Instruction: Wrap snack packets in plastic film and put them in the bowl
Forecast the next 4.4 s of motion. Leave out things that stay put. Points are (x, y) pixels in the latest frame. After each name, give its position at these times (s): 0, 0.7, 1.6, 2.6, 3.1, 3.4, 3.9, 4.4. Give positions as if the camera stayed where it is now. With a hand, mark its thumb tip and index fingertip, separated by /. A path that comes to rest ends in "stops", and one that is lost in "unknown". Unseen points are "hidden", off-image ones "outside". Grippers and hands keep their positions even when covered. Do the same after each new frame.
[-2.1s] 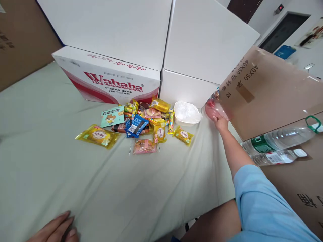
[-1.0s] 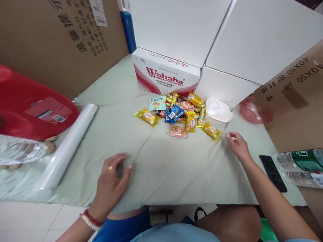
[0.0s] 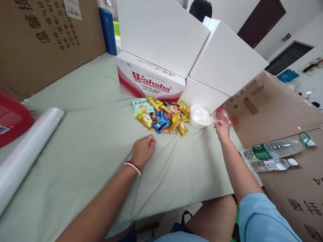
clear plastic film sheet: (210, 121) hidden (166, 147) (170, 146) (167, 149) (167, 149) (173, 148) (174, 146)
left hand: (150, 142)/(154, 142) (152, 142)/(155, 142) (163, 140)/(156, 143) (156, 139)/(155, 141) (166, 145)/(160, 146) (161, 141)/(156, 145) (158, 138)/(158, 139) (160, 146)/(161, 141)

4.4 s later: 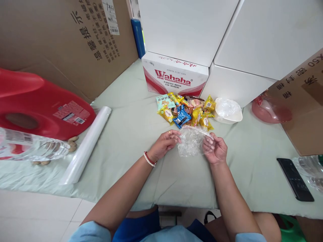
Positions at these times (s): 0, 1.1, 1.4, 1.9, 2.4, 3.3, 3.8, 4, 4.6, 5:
clear plastic film sheet: (192, 142) (189, 160) (178, 166) (179, 167) (179, 177) (184, 173) stops
blue snack packet: (182, 118) (182, 118) (182, 118) (182, 118) (182, 118) (182, 118) (179, 121) (183, 134) (182, 168) (182, 168)
left hand: (179, 140)/(181, 136) (169, 162)/(168, 158) (170, 168)/(165, 170) (150, 154)/(146, 161) (148, 179)/(147, 168) (170, 161)/(169, 146) stops
right hand: (213, 136)/(215, 141) (212, 157)/(215, 153) (187, 157)/(186, 149) (211, 161)/(214, 160) (188, 193)/(175, 172) (210, 175)/(207, 164) (179, 123)/(176, 120) (182, 141)/(180, 129) (180, 112)/(182, 109) (186, 112)/(185, 108)

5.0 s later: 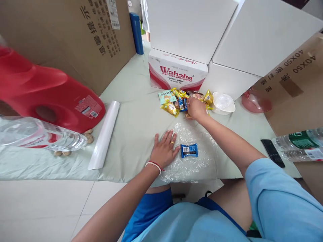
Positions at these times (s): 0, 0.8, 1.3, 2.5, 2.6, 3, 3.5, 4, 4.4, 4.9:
clear plastic film sheet: (189, 153) (189, 153) (189, 153) (189, 153) (189, 153) (190, 155) (191, 154) (187, 142) (189, 141) (189, 145)
blue snack packet: (189, 151) (189, 151) (189, 151) (191, 149) (190, 149) (195, 149) (195, 149) (195, 149) (200, 148) (198, 151)
blue snack packet: (183, 105) (190, 127) (190, 149) (191, 146) (191, 147) (196, 147) (196, 147) (196, 147) (200, 146) (198, 150)
left hand: (180, 146)/(178, 134) (180, 146)/(177, 134) (179, 146)/(177, 134) (179, 145)/(175, 132) (179, 145)/(175, 132) (169, 156)/(178, 147) (166, 169)/(166, 171) (158, 117)/(153, 114) (196, 150)/(200, 145) (192, 146)/(192, 148)
right hand: (190, 104)/(188, 101) (190, 127)/(185, 117) (191, 148)/(188, 140) (195, 151)/(191, 141) (194, 152)/(191, 140) (211, 183)/(209, 167) (221, 169)/(217, 171) (214, 139)/(211, 136) (192, 131)/(191, 124) (198, 144)/(191, 142)

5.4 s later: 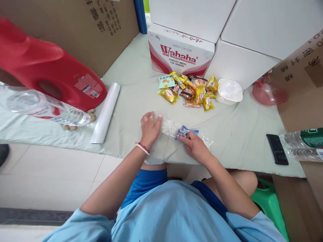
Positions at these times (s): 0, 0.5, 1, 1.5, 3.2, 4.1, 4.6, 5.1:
clear plastic film sheet: (186, 134) (191, 131) (192, 133) (183, 129) (211, 133) (264, 92) stops
clear plastic film sheet: hidden hidden hidden hidden hidden (210, 108) (229, 103) (206, 113)
blue snack packet: (187, 134) (191, 130) (192, 132) (183, 129) (211, 133) (264, 92) stops
blue snack packet: (187, 132) (191, 128) (192, 131) (183, 129) (211, 132) (264, 92) stops
left hand: (162, 120)/(160, 118) (183, 130)/(181, 133) (186, 140)/(191, 132) (180, 142)/(185, 138) (197, 133)/(190, 125) unknown
right hand: (184, 142)/(176, 137) (184, 139)/(179, 138) (202, 139)/(203, 131) (186, 126)/(185, 128) (220, 134)/(218, 131) (274, 85)/(271, 87) (234, 98)/(233, 103) unknown

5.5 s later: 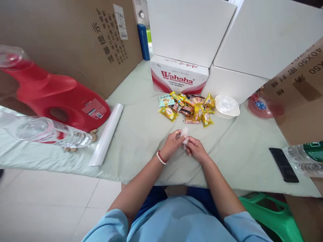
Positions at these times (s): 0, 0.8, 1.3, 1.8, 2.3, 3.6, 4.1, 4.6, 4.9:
clear plastic film sheet: (185, 136) (189, 140) (185, 142) (184, 144) (189, 143) (186, 144) (198, 147) (189, 158) (200, 156)
left hand: (186, 134)/(185, 134) (182, 134)/(182, 132) (183, 135)/(181, 138) (179, 130)/(179, 135) (176, 129)/(179, 135) (177, 135)/(175, 138) (188, 147)/(188, 142) (179, 148)/(173, 137) (214, 174)/(207, 149)
right hand: (185, 141)/(186, 143) (199, 136)/(200, 139) (195, 138)/(196, 136) (187, 152)/(189, 143) (197, 142)/(195, 145) (198, 145)/(196, 145) (210, 143)/(212, 143) (210, 147)/(210, 149) (209, 146)/(211, 155)

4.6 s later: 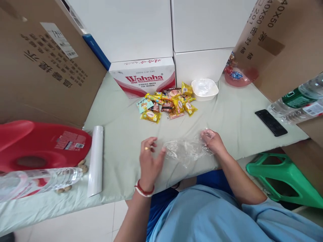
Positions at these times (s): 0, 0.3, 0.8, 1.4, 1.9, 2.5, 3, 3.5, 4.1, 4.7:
clear plastic film sheet: (187, 151) (196, 145) (187, 147) (175, 143) (175, 140) (179, 146) (177, 151) (177, 150) (174, 151) (174, 151)
brown snack packet: (167, 107) (167, 107) (167, 107) (167, 107) (167, 107) (167, 107) (167, 107) (167, 107) (176, 112) (178, 146)
left hand: (167, 146)/(159, 138) (209, 157)/(194, 137) (170, 142)/(170, 148) (157, 139)/(162, 142) (142, 153)/(138, 144) (159, 158)/(153, 159) (165, 144)/(163, 137) (158, 145)/(153, 134) stops
right hand: (200, 133)/(201, 135) (198, 133)/(203, 140) (207, 142)/(202, 137) (181, 137)/(183, 134) (193, 136)/(194, 132) (202, 146)/(200, 138) (184, 133)/(183, 123) (185, 123)/(182, 118) (175, 116)/(172, 111) (160, 116)/(156, 116)

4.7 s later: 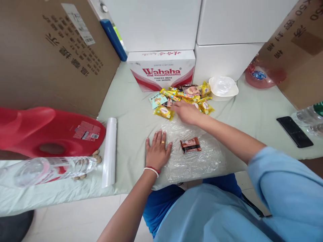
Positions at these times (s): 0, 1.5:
brown snack packet: (170, 104) (188, 144)
right hand: (176, 113)/(171, 113) (192, 150)/(186, 139)

